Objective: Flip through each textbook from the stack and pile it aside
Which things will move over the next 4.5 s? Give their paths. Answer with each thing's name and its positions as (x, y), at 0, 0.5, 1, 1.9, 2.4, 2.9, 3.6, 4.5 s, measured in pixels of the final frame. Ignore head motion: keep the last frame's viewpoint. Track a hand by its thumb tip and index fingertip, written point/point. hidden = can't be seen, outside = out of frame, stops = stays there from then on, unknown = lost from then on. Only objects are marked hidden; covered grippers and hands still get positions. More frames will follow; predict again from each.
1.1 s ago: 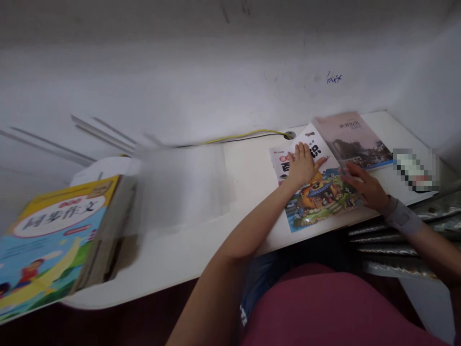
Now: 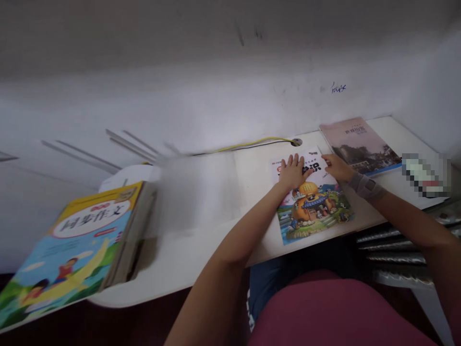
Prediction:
white cartoon encyclopedia book in clear cover: (311, 195) (304, 193) (301, 193) (302, 194) (300, 197) (299, 197) (301, 194) (305, 203)
left hand: (312, 168)/(302, 157) (350, 228)/(347, 200) (347, 259)/(358, 229) (339, 264)/(351, 234) (339, 233)/(340, 201) (318, 162)/(317, 149) (288, 223)/(281, 202) (284, 230)/(279, 214)
right hand: (326, 168)/(318, 159) (322, 164)/(315, 156) (287, 207)/(274, 203) (294, 166)/(292, 154) (329, 229)/(320, 212) (326, 227)/(317, 208) (330, 218)/(321, 202) (345, 214)/(341, 195)

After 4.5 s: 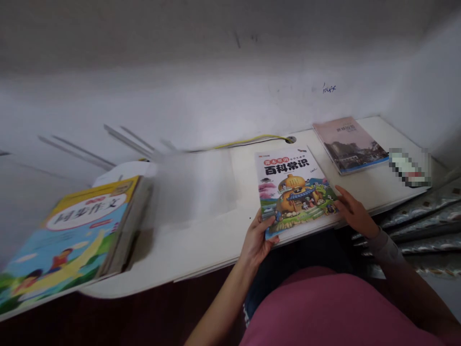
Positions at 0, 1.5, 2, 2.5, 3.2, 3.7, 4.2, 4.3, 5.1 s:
white cartoon encyclopedia book in clear cover: (296, 190) (350, 145) stops
clear plastic book cover: (193, 187) (193, 187) (193, 187) (193, 187) (188, 187) (186, 185) (189, 184) (189, 184) (195, 171)
left hand: (278, 218)/(272, 205) (337, 163)/(334, 155) (336, 162)/(336, 154) (311, 176)/(316, 161) (213, 205)/(213, 196) (202, 204)/(204, 208) (199, 207)/(206, 203) (199, 206)/(207, 202) (194, 188)/(195, 182)
right hand: (335, 203)/(332, 186) (371, 160)/(371, 154) (367, 162)/(369, 155) unknown

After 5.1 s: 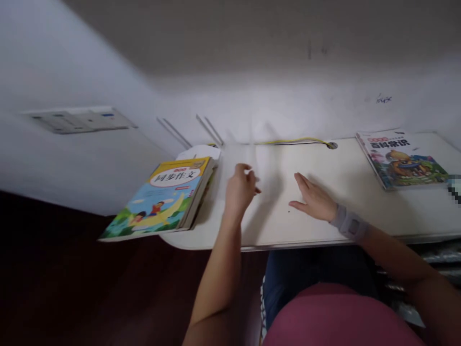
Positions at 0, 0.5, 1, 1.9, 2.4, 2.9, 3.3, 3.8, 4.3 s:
yellow and blue composition textbook: (163, 196) (163, 196) (163, 196) (163, 198) (190, 181) (225, 159) (346, 180) stops
clear plastic book cover: (259, 159) (297, 147) (316, 183) (307, 187) (307, 187) (307, 187) (307, 187) (303, 186) (299, 183)
left hand: (254, 173)/(253, 169) (261, 178)/(251, 159) (263, 212)/(262, 201) (145, 184)/(132, 198) unknown
right hand: (291, 203)/(293, 175) (355, 170)/(352, 156) (364, 217)/(354, 207) (334, 223)/(327, 208) (331, 224)/(325, 210) (321, 235)/(320, 206) (362, 204)/(359, 204) (363, 199)/(361, 199) (359, 202)/(355, 202)

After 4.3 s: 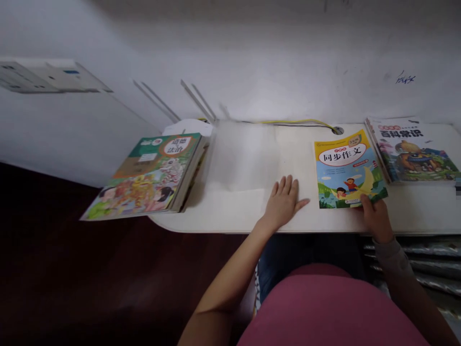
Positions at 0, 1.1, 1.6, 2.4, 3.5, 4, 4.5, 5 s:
yellow and blue composition textbook: (349, 169) (281, 174) (282, 178) (279, 175) (305, 171) stops
clear plastic book cover: (299, 170) (260, 173) (254, 173) (254, 173) (306, 167) stops
left hand: (306, 201)/(295, 181) (260, 196)/(261, 181) (252, 199)/(254, 187) (248, 204)/(255, 189) (340, 203)/(344, 186) (338, 204)/(337, 190) (349, 204)/(346, 192) (353, 201)/(348, 192)
right hand: (361, 195)/(356, 195) (277, 201)/(273, 183) (265, 215)/(265, 194) (267, 211)/(266, 201) (356, 199)/(351, 186) (356, 197)/(354, 183) (359, 196)/(353, 181) (361, 195)/(354, 181)

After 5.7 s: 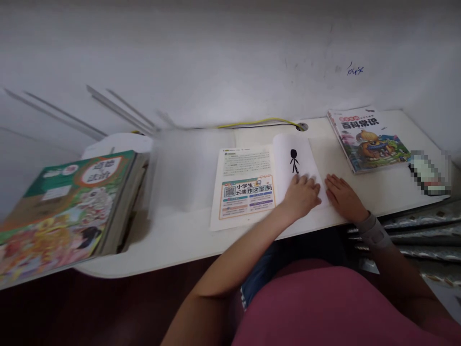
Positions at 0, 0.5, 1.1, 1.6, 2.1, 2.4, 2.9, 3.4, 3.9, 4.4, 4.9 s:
left hand: (320, 200)/(318, 188) (321, 199)/(318, 183) (304, 160)/(297, 150) (305, 160)/(301, 151) (316, 174)/(311, 157) (320, 172)/(313, 154) (319, 174)/(311, 155) (303, 205)/(297, 180) (302, 210)/(298, 188) (303, 210)/(300, 188) unknown

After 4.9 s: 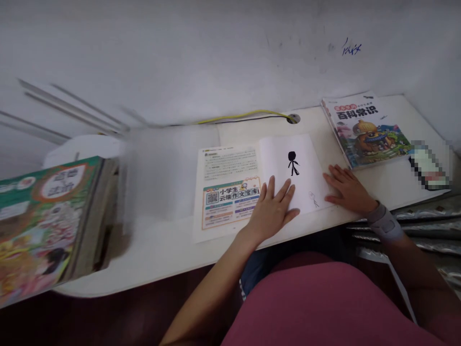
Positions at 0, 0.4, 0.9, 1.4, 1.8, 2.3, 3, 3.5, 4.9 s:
yellow and blue composition textbook: (260, 184) (261, 183) (262, 183) (264, 182) (266, 181) (269, 180) (267, 181) (270, 180) (275, 181)
right hand: (325, 198)/(324, 175) (325, 198)/(324, 175) (324, 198)/(323, 175) (324, 198)/(323, 175) (323, 198)/(323, 175) (323, 198)/(322, 175) (323, 197)/(322, 175) (324, 197)/(323, 174) (327, 202)/(322, 190)

